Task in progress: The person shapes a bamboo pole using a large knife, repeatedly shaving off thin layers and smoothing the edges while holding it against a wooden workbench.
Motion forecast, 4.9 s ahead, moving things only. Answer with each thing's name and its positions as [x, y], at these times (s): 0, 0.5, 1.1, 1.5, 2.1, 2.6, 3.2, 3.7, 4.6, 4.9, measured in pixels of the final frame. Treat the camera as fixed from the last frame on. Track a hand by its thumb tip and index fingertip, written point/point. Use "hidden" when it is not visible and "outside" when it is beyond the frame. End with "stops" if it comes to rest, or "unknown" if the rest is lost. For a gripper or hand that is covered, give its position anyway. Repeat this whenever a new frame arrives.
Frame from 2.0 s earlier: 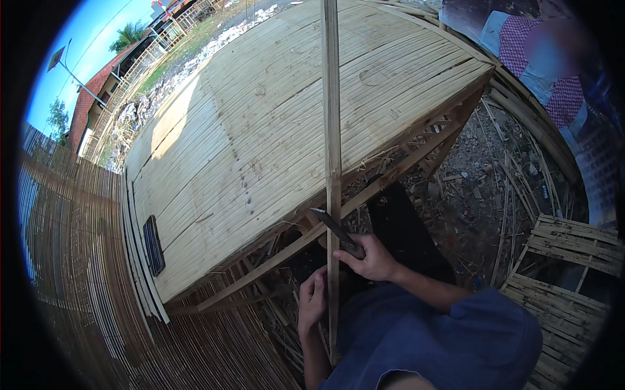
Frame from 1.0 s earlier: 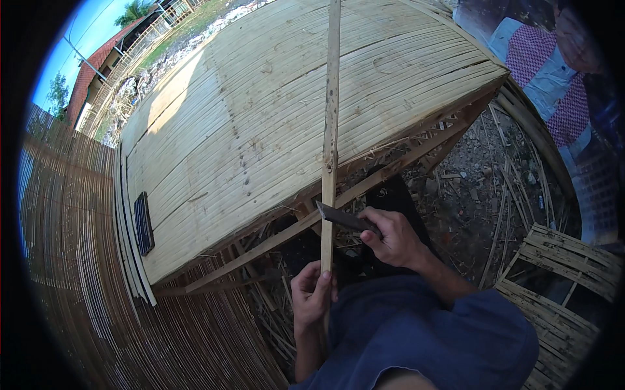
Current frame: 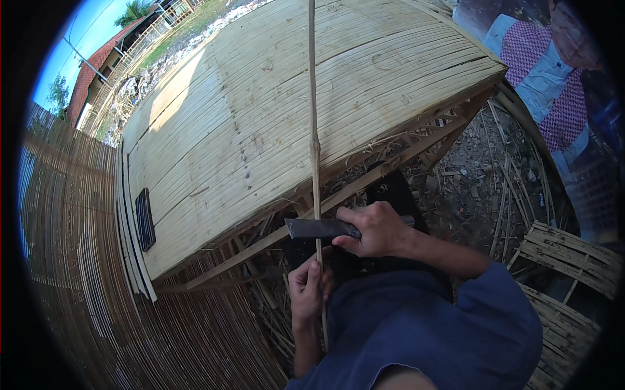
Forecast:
long bamboo strip: [315, 161] [306, 164] [313, 163] [308, 161] [304, 163] [305, 161] [302, 167] stops
large knife: [340, 229] [335, 240] [343, 211] [334, 249] [332, 242] [335, 250] [330, 265] [334, 263] [331, 250] [328, 247]
left hand: [314, 259]/[329, 253] [305, 253]/[324, 268] [314, 259]/[320, 246] [307, 257]/[321, 261] [306, 258]/[320, 274] [309, 261]/[319, 253] [301, 254]/[316, 239] [308, 263]/[316, 243] [305, 260]/[323, 259] [301, 262]/[319, 267]
right hand: [330, 249]/[346, 223] [326, 249]/[348, 222] [334, 244]/[353, 215] [327, 258]/[346, 230] [325, 254]/[344, 225] [327, 266]/[341, 235] [326, 279]/[332, 249] [327, 279]/[336, 248] [324, 265]/[337, 231] [322, 264]/[335, 233]

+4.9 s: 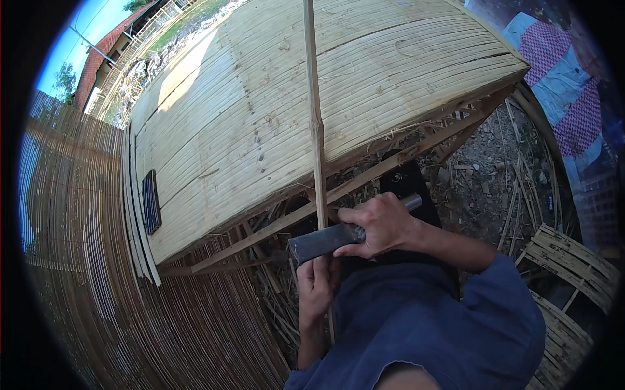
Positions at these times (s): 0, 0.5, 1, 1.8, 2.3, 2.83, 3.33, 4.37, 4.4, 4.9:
long bamboo strip: [318, 148] [321, 148] [322, 144] [319, 135] [332, 134] [340, 139] [340, 140] [340, 143] [339, 141] [344, 145]
large knife: [345, 235] [343, 240] [345, 220] [343, 227] [351, 217] [363, 189] [365, 202] [360, 221] [359, 218] [357, 226]
left hand: [315, 249]/[333, 255] [323, 251]/[339, 252] [326, 249]/[337, 242] [319, 246]/[332, 253] [328, 246]/[327, 238] [336, 244]/[333, 232] [342, 242]/[330, 222] [336, 249]/[336, 227] [334, 247]/[336, 226] [335, 248]/[354, 250]
right hand: [338, 252]/[352, 220] [337, 251]/[357, 218] [334, 238]/[359, 210] [334, 246]/[351, 213] [342, 238]/[360, 205] [351, 207]/[373, 181] [353, 219]/[370, 192] [349, 242]/[368, 206] [348, 239]/[367, 203] [349, 244]/[368, 211]

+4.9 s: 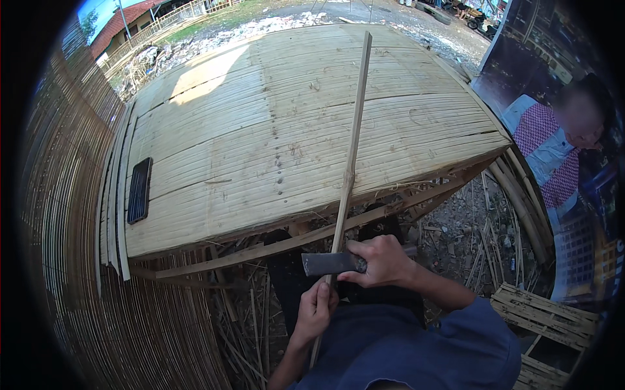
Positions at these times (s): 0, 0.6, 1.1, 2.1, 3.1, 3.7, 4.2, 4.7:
long bamboo strip: [347, 189] [336, 183] [335, 183] [253, 132] hidden hidden hidden [145, 21]
large knife: [348, 262] [339, 258] [343, 268] [379, 272] [362, 268] [373, 259] [403, 190] [337, 167]
left hand: [324, 281]/[340, 285] [312, 272]/[331, 284] [310, 270]/[325, 274] [255, 234]/[248, 219] unknown
right hand: [339, 277]/[357, 251] [328, 274]/[347, 247] [337, 280]/[349, 261] [373, 286]/[376, 267] [360, 283]/[357, 259] [371, 265]/[364, 251] [398, 223]/[401, 193] [344, 195]/[336, 169]

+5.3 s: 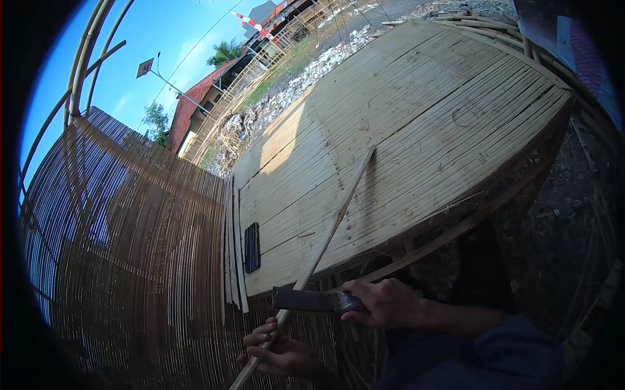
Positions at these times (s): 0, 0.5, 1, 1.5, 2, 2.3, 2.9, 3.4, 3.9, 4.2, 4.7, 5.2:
long bamboo strip: [312, 263] [348, 272] [350, 271] [350, 266] [346, 272] [354, 274] [350, 272] [358, 267] [357, 269] [359, 264] [308, 261] [223, 194]
large knife: [334, 301] [361, 284] [386, 258] [377, 288] [362, 310] [368, 311] [382, 268] [374, 305] [388, 263] [392, 257] [448, 291] [449, 274]
left hand: [247, 348]/[245, 342] [279, 349]/[282, 351] [291, 347]/[289, 348] [290, 354]/[290, 355] [285, 347]/[290, 348] [293, 347]/[292, 350] [293, 344]/[292, 346] [296, 343]/[296, 344] [295, 346]/[299, 346] [299, 342]/[294, 342] [253, 299]/[253, 293] [218, 191]/[218, 180]
right hand: [346, 312]/[350, 284] [365, 307]/[379, 286] [388, 286]/[406, 269] [388, 284]/[407, 269] [377, 311]/[389, 290] [380, 315]/[395, 294] [387, 289]/[404, 272] [386, 304]/[401, 284] [391, 289]/[406, 273] [396, 279]/[409, 265] [441, 288]/[442, 288] [452, 279]/[452, 285]

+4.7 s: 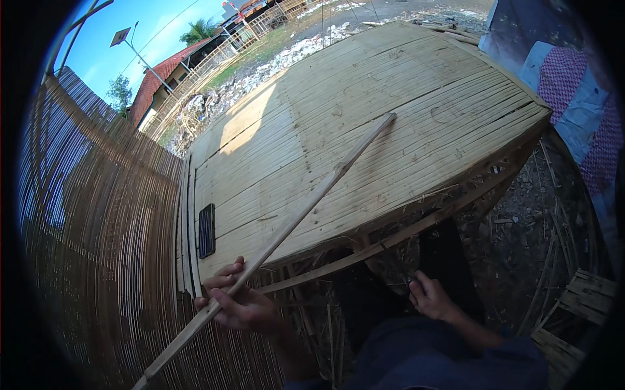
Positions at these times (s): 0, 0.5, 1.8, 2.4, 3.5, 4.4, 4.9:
long bamboo strip: [273, 246] [186, 161] [139, 126] [137, 135] [133, 101] [167, 98] [182, 99]
large knife: [414, 285] [416, 267] [407, 271] [410, 269] [419, 238] [380, 201] [424, 204]
left hand: [212, 287]/[212, 280] [182, 157]/[182, 145] [149, 109]/[137, 117] [141, 118]/[129, 119] [88, 86]/[87, 84] [86, 88]/[82, 85] [50, 154]/[59, 157]
right hand: [407, 281]/[407, 282] [420, 272]/[418, 278] [412, 278]/[411, 282] [410, 280]/[411, 273] [412, 262]/[415, 239] [374, 231]/[375, 205] [417, 230]/[419, 207]

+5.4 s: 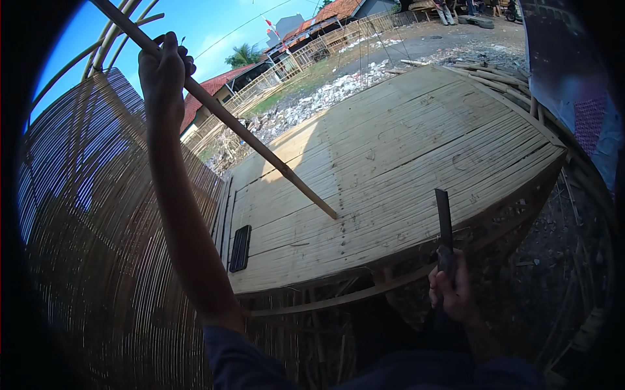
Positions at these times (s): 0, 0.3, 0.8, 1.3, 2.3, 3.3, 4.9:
long bamboo strip: [200, 95] [254, 78] [326, 73] [348, 149] [407, 209] stops
large knife: [446, 249] [445, 261] [443, 268] [436, 272] [405, 300] [409, 318] [409, 309]
left hand: [175, 33]/[176, 36] [286, 105]/[292, 107] [315, 143]/[322, 176] [347, 263]/[347, 264] [383, 312]/[398, 322] [387, 309]/[394, 332] [386, 322]/[392, 326]
right hand: [436, 269]/[439, 249] [438, 281]/[441, 262] [436, 289]/[438, 272] [434, 292]/[435, 275] [406, 311]/[415, 289] [409, 326]/[430, 302] [406, 313]/[425, 296]

